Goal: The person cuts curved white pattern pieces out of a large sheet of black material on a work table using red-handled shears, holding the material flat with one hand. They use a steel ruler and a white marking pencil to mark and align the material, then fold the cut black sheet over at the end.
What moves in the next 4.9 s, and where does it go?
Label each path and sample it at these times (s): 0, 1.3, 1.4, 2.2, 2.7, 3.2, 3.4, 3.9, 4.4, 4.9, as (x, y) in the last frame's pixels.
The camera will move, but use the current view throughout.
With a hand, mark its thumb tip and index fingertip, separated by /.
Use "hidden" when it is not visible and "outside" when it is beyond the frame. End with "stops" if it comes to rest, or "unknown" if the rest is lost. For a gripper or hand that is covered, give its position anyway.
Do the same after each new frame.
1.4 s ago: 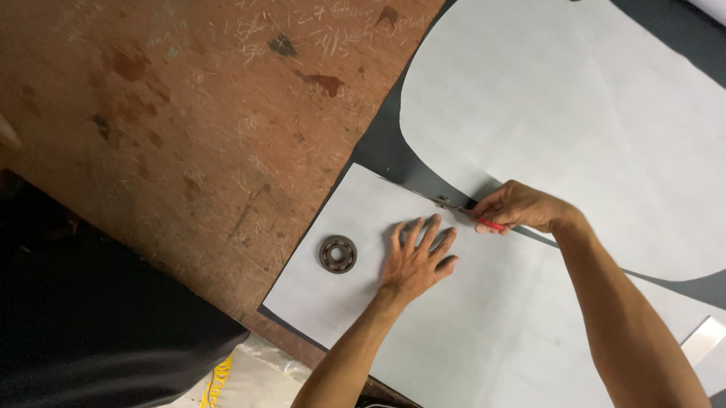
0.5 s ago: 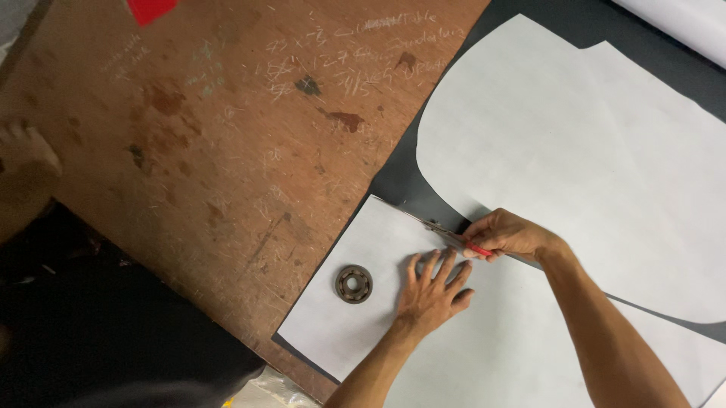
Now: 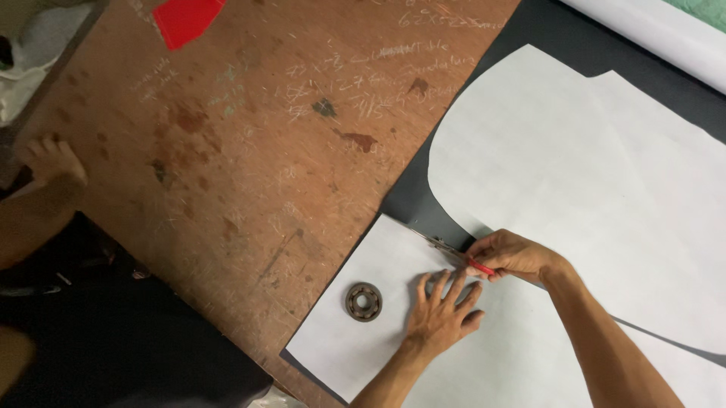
red-handled shears: (445, 248) (435, 237) (455, 241) outside outside outside outside outside outside outside
left hand: (481, 316)/(477, 285) (481, 315)/(476, 285) (484, 318)/(477, 286) (501, 400)/(502, 384) outside outside outside outside outside outside
right hand: (468, 274)/(466, 269) (464, 261)/(456, 253) (486, 277)/(477, 268) outside outside outside outside outside outside outside

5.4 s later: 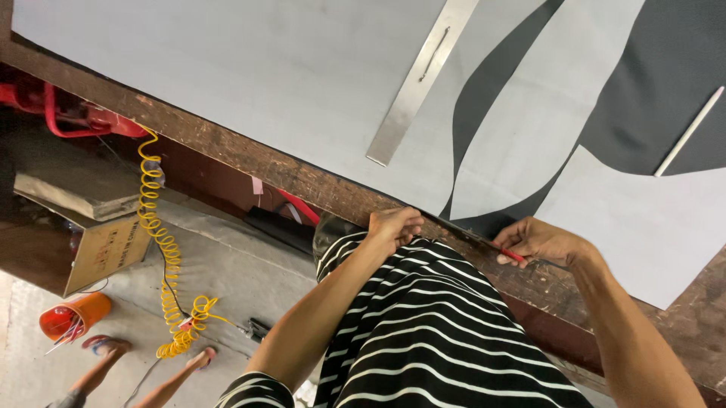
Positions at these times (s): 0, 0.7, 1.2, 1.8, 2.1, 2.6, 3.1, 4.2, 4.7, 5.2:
red-handled shears: (474, 239) (462, 232) (445, 222) (431, 217) (431, 215) (415, 208) (407, 205) (384, 197) (347, 182) (316, 169)
long thin offcut strip: hidden hidden hidden hidden (374, 197) (374, 196) (374, 199) (380, 206) (379, 216) (372, 224)
left hand: (417, 212)/(418, 215) (421, 218)/(423, 220) (423, 221)/(425, 224) (403, 217)/(402, 216) (374, 193)/(378, 196) (376, 196)/(380, 196) (377, 199)/(380, 199) (381, 207)/(384, 206) (383, 217)/(385, 216) (385, 228)/(385, 230)
right hand: (500, 259)/(495, 251) (487, 255)/(480, 247) (469, 242)/(461, 235) (457, 235)/(450, 228) (459, 234)/(452, 226) (440, 228)/(436, 221) (433, 222)/(427, 215) (407, 214)/(403, 210) (370, 200)/(370, 198) (336, 186)/(339, 184)

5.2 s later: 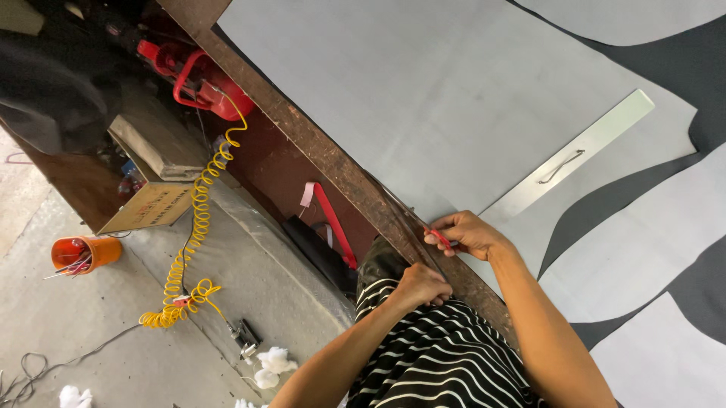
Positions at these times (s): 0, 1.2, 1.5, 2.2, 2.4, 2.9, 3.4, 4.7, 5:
red-handled shears: (413, 215) (406, 203) (396, 193) (369, 162) (356, 149) (333, 127) (336, 131) (284, 81) (270, 68)
long thin offcut strip: (437, 281) (377, 201) (377, 205) (400, 213) (398, 210) (393, 211) (372, 184) (355, 158) (350, 156)
left hand: (449, 289)/(447, 291) (369, 174)/(370, 174) (369, 177)/(369, 176) (371, 193)/(371, 192) (371, 197)/(372, 195) (369, 207)/(369, 206) (302, 102)/(303, 107) (302, 118)/(307, 117) (303, 120)/(306, 119)
right hand: (427, 237)/(427, 235) (423, 227)/(419, 224) (413, 215)/(409, 212) (385, 184)/(384, 184) (371, 172)/(372, 171) (347, 150)/(350, 150) (351, 153)/(353, 153) (294, 99)/(299, 104) (282, 89)/(286, 92)

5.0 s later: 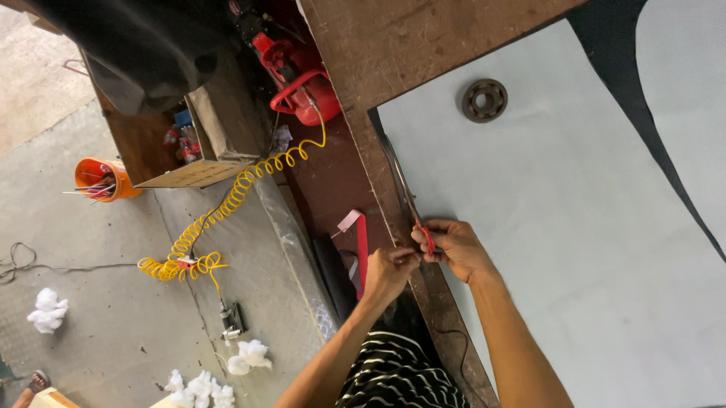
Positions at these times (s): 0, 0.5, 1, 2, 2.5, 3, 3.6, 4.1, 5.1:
red-handled shears: (410, 199) (396, 170) (381, 203) (375, 273) (307, 200) (289, 178) (307, 153) stops
long thin offcut strip: (456, 332) (446, 327) (347, 243) hidden hidden hidden hidden hidden hidden
left hand: (417, 258)/(417, 251) (414, 259)/(417, 255) (317, 251)/(320, 251) (369, 119)/(376, 113) (351, 121)/(352, 128) (355, 123)/(355, 129) (360, 116)/(355, 123) (361, 117)/(356, 122) (360, 123)/(356, 127)
right hand: (415, 233)/(416, 232) (399, 200)/(399, 200) (387, 234)/(385, 228) (354, 313)/(352, 306) (272, 213)/(279, 216) (254, 186)/(258, 187) (269, 159)/(278, 159) stops

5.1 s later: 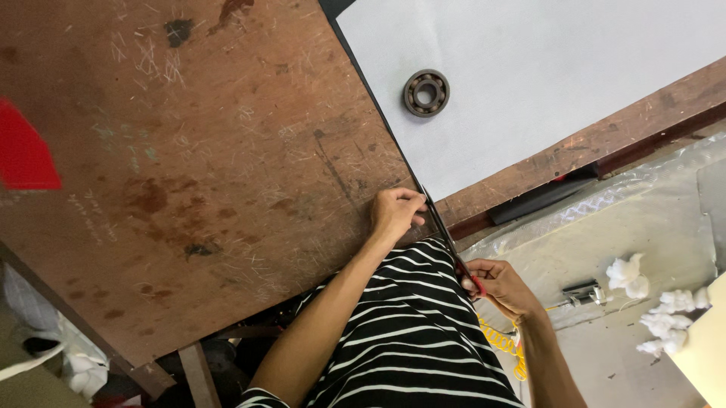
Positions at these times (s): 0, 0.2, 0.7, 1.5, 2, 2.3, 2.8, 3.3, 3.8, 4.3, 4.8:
red-handled shears: (453, 248) (452, 249) (453, 248) (455, 247) (447, 225) (447, 225) (444, 219) (438, 206) (428, 181) (413, 150) (400, 125)
right hand: (465, 283)/(458, 272) (466, 283)/(459, 273) (467, 282)/(460, 273) (467, 281)/(460, 271) (461, 259)/(454, 249) (460, 263)/(454, 253) (458, 257)/(452, 247) (452, 243)/(447, 234) (442, 221)/(438, 214) (429, 191)/(424, 186) (415, 162)/(412, 160)

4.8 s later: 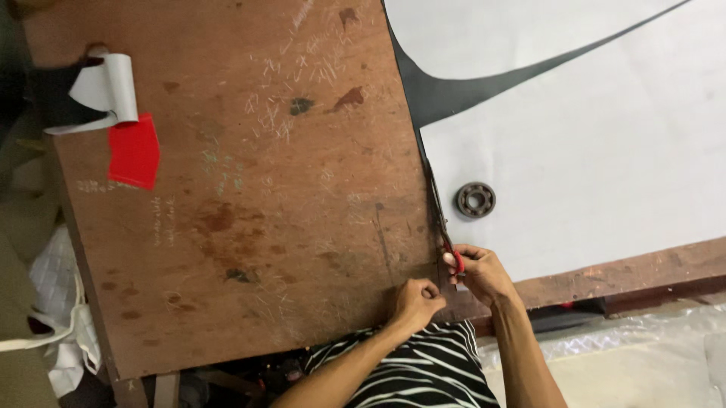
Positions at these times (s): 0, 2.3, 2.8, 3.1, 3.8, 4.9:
red-handled shears: (442, 222) outside (710, 178) (610, 192) (422, 254) (398, 171)
round metal ball bearing: (475, 199) (475, 199) (475, 199) (469, 191) (374, 225) hidden
right hand: (448, 257)/(445, 254) (679, 249)/(672, 239) (682, 220)/(675, 212) (601, 226)/(597, 219) (411, 255)/(401, 250) outside

